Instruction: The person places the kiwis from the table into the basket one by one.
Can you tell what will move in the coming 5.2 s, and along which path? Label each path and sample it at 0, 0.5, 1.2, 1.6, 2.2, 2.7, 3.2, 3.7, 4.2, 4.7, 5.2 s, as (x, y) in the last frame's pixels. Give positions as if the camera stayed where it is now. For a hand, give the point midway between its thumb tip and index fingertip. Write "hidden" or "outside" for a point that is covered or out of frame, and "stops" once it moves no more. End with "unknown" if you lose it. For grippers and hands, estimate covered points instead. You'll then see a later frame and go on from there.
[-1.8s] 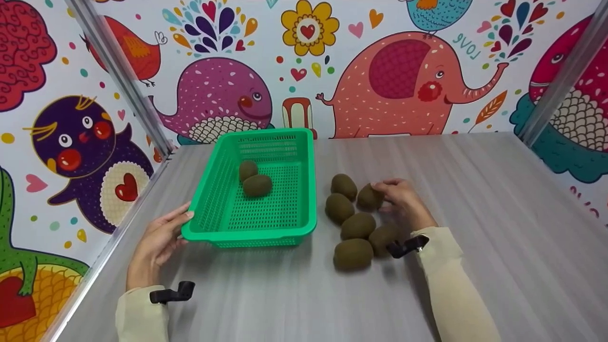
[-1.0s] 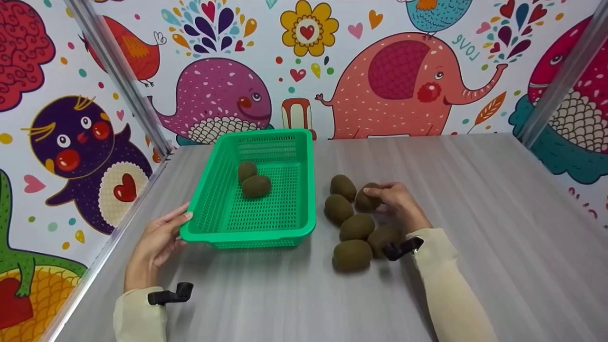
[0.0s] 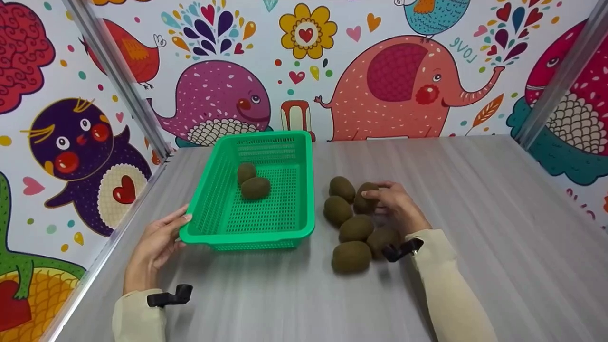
brown kiwi: (367, 199) (368, 193) (365, 187) (360, 184) (354, 180) (342, 175) (324, 173) (308, 168) (297, 161) (282, 159) (273, 161)
right hand: (370, 196) (372, 191) (367, 182) (362, 178) (354, 174) (343, 169) (325, 165) (308, 159) (297, 153) (283, 151) (276, 156)

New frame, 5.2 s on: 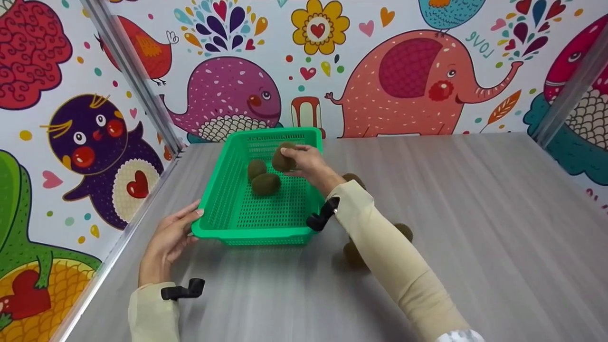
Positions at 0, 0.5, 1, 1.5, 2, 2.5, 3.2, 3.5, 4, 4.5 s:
right hand: (286, 152) (286, 162) (292, 163) (290, 165) (286, 163) (285, 156) (304, 159) (311, 163) (328, 166) (342, 162)

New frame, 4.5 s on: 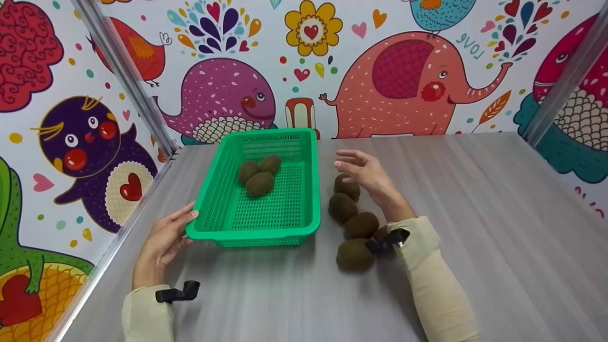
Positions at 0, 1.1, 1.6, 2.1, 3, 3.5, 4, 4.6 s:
brown kiwi: (347, 187) (347, 187) (346, 187) (346, 187) (352, 179) (349, 171) (345, 170) (333, 165)
right hand: (336, 162) (351, 174) (349, 182) (350, 188) (354, 180) (351, 170) (346, 168) (335, 163)

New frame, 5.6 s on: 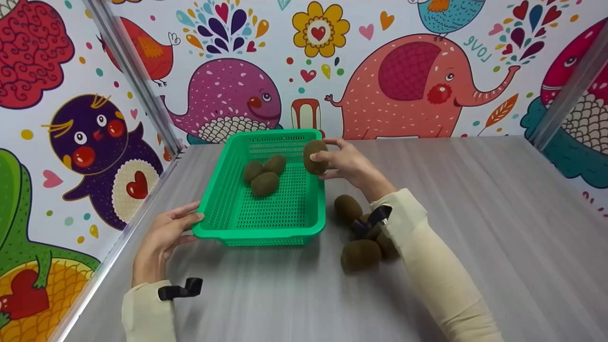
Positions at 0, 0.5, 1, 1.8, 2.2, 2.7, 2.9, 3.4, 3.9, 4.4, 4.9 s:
brown kiwi: (316, 158) (303, 154) (294, 153) (291, 164) (288, 170) (302, 176) stops
right hand: (316, 152) (302, 149) (294, 149) (292, 163) (294, 166) (291, 163) (292, 159) (300, 155) (305, 158) (315, 166) (328, 173)

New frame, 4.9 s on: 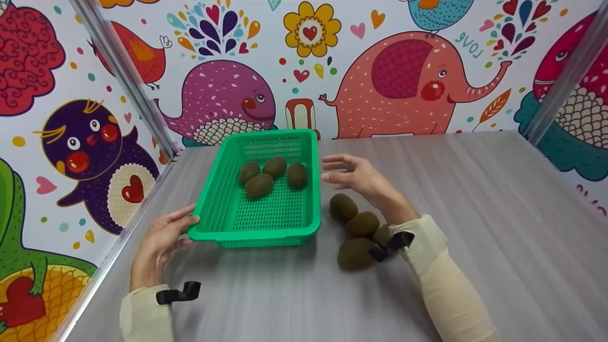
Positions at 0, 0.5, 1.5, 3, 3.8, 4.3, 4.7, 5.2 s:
brown kiwi: (343, 208) (343, 208) (343, 208) (342, 207) (343, 201) (344, 193) (342, 186) (340, 181)
right hand: (322, 173) (332, 174) (338, 185) (337, 204) (340, 198) (340, 190) (339, 183) (338, 177)

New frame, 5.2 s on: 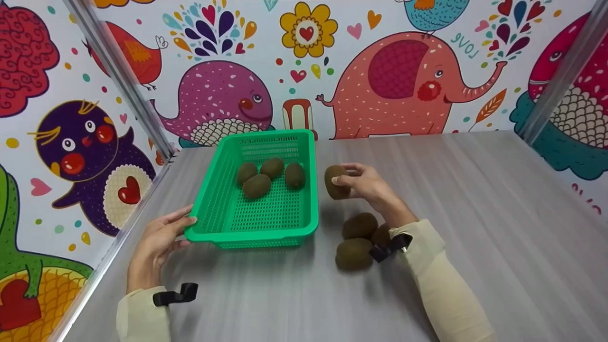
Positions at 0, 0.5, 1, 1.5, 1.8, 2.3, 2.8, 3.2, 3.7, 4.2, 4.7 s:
brown kiwi: (337, 181) (333, 179) (319, 174) (303, 170) (293, 168) (273, 171) (256, 173) (251, 179) (249, 187) (252, 193) (249, 199)
right hand: (335, 177) (333, 173) (317, 169) (301, 165) (290, 164) (269, 167) (252, 170) (250, 175) (251, 182) (254, 186) (259, 186)

